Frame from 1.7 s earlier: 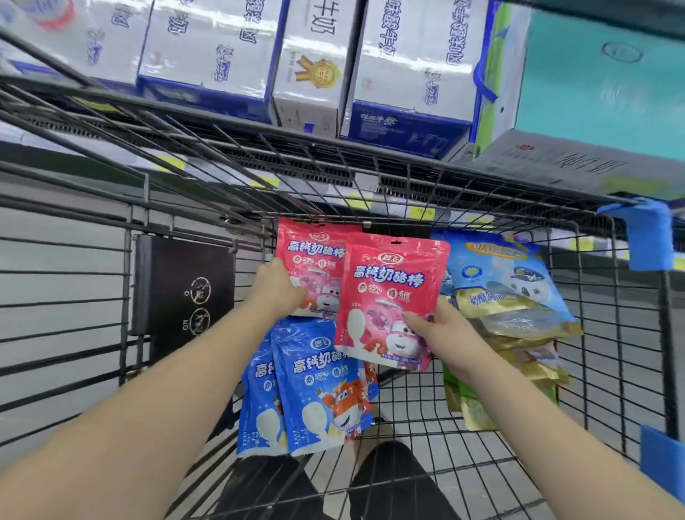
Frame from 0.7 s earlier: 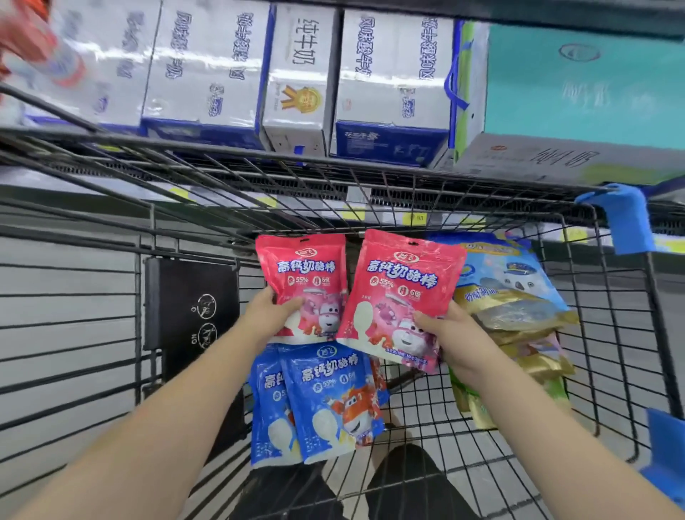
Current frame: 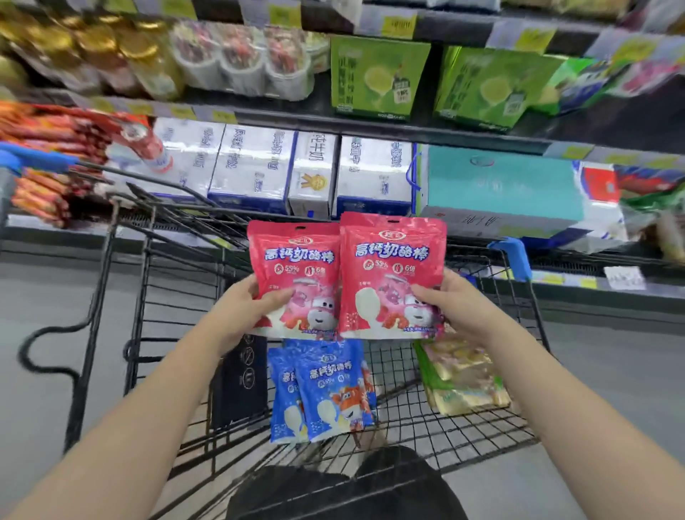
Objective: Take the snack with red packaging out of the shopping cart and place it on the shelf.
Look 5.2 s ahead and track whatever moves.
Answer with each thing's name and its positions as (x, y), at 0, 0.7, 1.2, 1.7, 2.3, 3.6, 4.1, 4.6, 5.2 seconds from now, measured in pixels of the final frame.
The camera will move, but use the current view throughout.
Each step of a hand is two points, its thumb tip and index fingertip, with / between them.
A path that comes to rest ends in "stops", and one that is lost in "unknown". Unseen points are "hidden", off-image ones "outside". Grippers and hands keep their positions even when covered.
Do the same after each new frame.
red cheese stick pouch: (392, 276) (475, 275) (669, 362) outside outside outside outside outside outside
red cheese stick pouch: (295, 279) (333, 248) (503, 286) outside outside outside (665, 151) (648, 147) (648, 136)
left hand: (295, 292)/(290, 282) (316, 270)/(321, 249) (478, 306)/(471, 275) outside outside outside (661, 176)/(644, 155) (648, 174)/(625, 141) (647, 161)/(627, 126)
right hand: (410, 290)/(403, 276) (491, 311)/(483, 281) (679, 405)/(672, 362) outside outside outside outside outside outside

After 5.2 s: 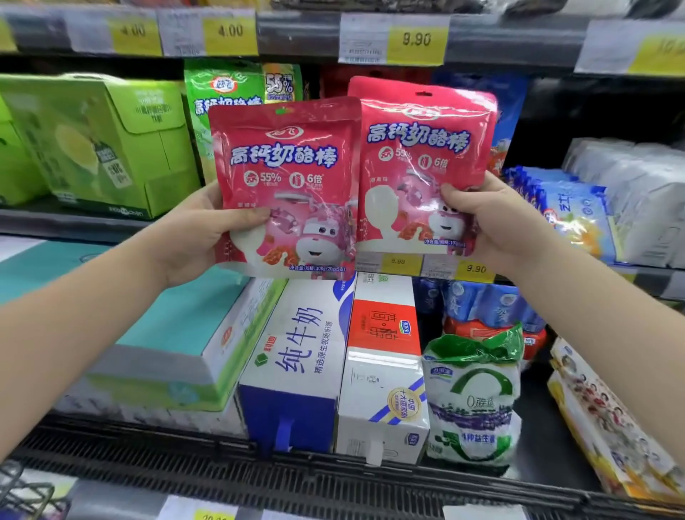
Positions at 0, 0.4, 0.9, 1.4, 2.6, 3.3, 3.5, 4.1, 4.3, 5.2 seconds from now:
red cheese stick pouch: (422, 167) (397, 150) (379, 143) (385, 140) hidden hidden hidden hidden hidden hidden
red cheese stick pouch: (287, 189) (266, 186) (248, 178) (252, 178) (363, 149) (360, 146) stops
left hand: (275, 219)/(277, 188) (254, 217)/(257, 186) (240, 213)/(248, 182) (242, 207)/(255, 178) (343, 164)/(341, 147) (337, 203)/(327, 135) (338, 201)/(331, 132) (334, 206)/(301, 136) (309, 202)/(266, 131) (353, 220)/(325, 168)
right hand: (437, 191)/(430, 174) (413, 174)/(410, 153) (390, 163)/(388, 146) (388, 161)/(391, 148) (366, 208)/(378, 177) (368, 199)/(394, 175) (367, 205)/(392, 178) (374, 207)/(388, 183) (369, 202)/(385, 183) (376, 198)/(395, 186)

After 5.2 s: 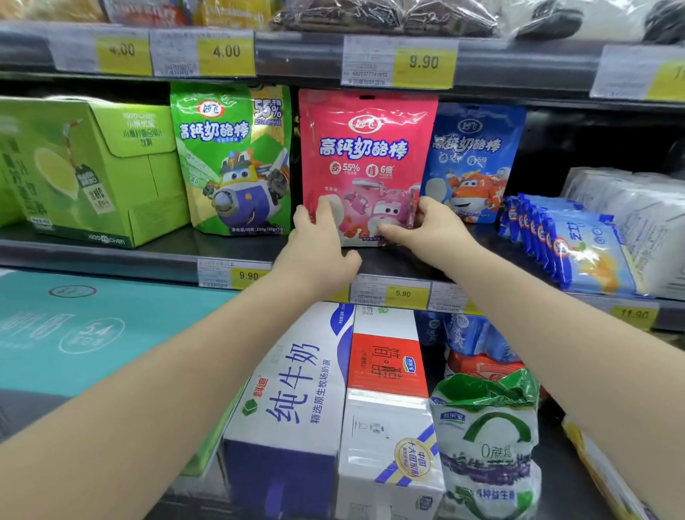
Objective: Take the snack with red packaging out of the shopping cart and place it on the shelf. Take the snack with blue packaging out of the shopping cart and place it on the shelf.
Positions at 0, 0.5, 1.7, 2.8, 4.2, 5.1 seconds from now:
red cheese stick pouch: (365, 168) (365, 170) hidden (312, 174) stops
left hand: (353, 248)/(324, 194) (355, 247)/(323, 192) outside unknown
right hand: (377, 226)/(396, 214) (386, 231)/(394, 216) outside unknown

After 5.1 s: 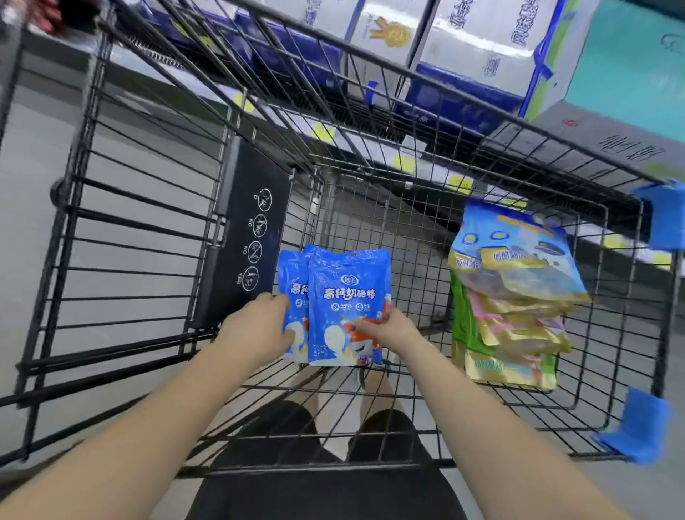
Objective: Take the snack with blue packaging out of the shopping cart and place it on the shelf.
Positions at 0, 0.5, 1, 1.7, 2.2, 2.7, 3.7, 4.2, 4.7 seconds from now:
blue cheese stick pouch: (347, 311) (343, 313) (375, 320) (425, 332) (459, 307) (678, 328) outside outside outside
blue cheese stick pouch: (293, 300) (290, 299) (306, 303) (340, 308) (330, 273) (455, 187) outside outside outside
left hand: (295, 325)/(287, 302) (294, 327)/(287, 299) (303, 332)/(281, 309) (332, 321)/(312, 305) (325, 281)/(323, 268) (448, 222)/(430, 192) outside outside outside
right hand: (349, 328)/(366, 319) (351, 324)/(372, 323) (381, 339)/(381, 328) (430, 346)/(427, 322) (458, 320)/(460, 297) outside/(674, 294) outside outside outside

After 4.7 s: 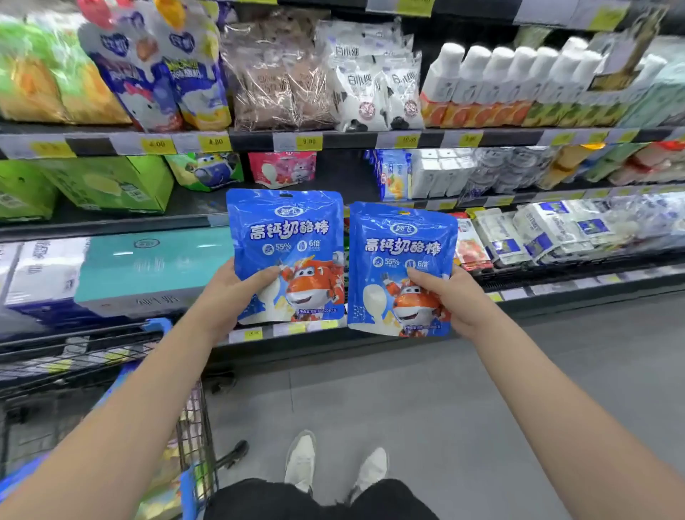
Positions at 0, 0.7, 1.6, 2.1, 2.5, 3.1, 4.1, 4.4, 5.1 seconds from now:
blue cheese stick pouch: (400, 270) (410, 213) (379, 189) (380, 177) (371, 163) (353, 141) (353, 126) (359, 126) hidden
blue cheese stick pouch: (287, 255) (325, 222) (312, 192) (313, 187) (310, 188) (301, 186) (314, 194) (321, 190) (357, 167)
left hand: (281, 265)/(275, 256) (324, 232)/(312, 223) (309, 205)/(305, 191) (311, 200)/(304, 184) (310, 200)/(302, 184) (301, 197)/(293, 182) (315, 208)/(302, 188) (317, 200)/(313, 188) (348, 174)/(346, 162)
right hand: (406, 271)/(407, 263) (412, 215)/(410, 209) (382, 188)/(380, 181) (383, 175)/(382, 166) (373, 158)/(372, 152) (357, 143)/(357, 132) (359, 133)/(372, 116) (368, 137)/(385, 113) (364, 196)/(369, 173)

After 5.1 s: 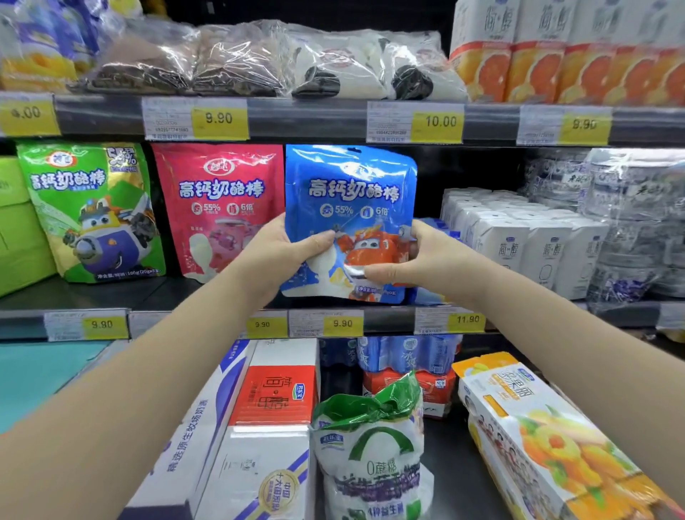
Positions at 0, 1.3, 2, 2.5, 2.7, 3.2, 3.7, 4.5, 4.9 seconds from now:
blue cheese stick pouch: (349, 222) (350, 206) (352, 198) (349, 194) (349, 192) (349, 197) (349, 199) (330, 178) hidden
left hand: (331, 237)/(331, 221) (355, 261)/(309, 219) (356, 255)/(307, 212) (347, 250)/(305, 209) (345, 248)/(307, 209) (337, 254)/(308, 218) (336, 267)/(325, 241) (272, 250)/(271, 244) outside
right hand: (363, 275)/(376, 239) (351, 254)/(376, 242) (368, 255)/(369, 235) (359, 261)/(362, 240) (355, 256)/(364, 236) (356, 260)/(352, 257) (361, 269)/(357, 264) (323, 226)/(314, 234) outside

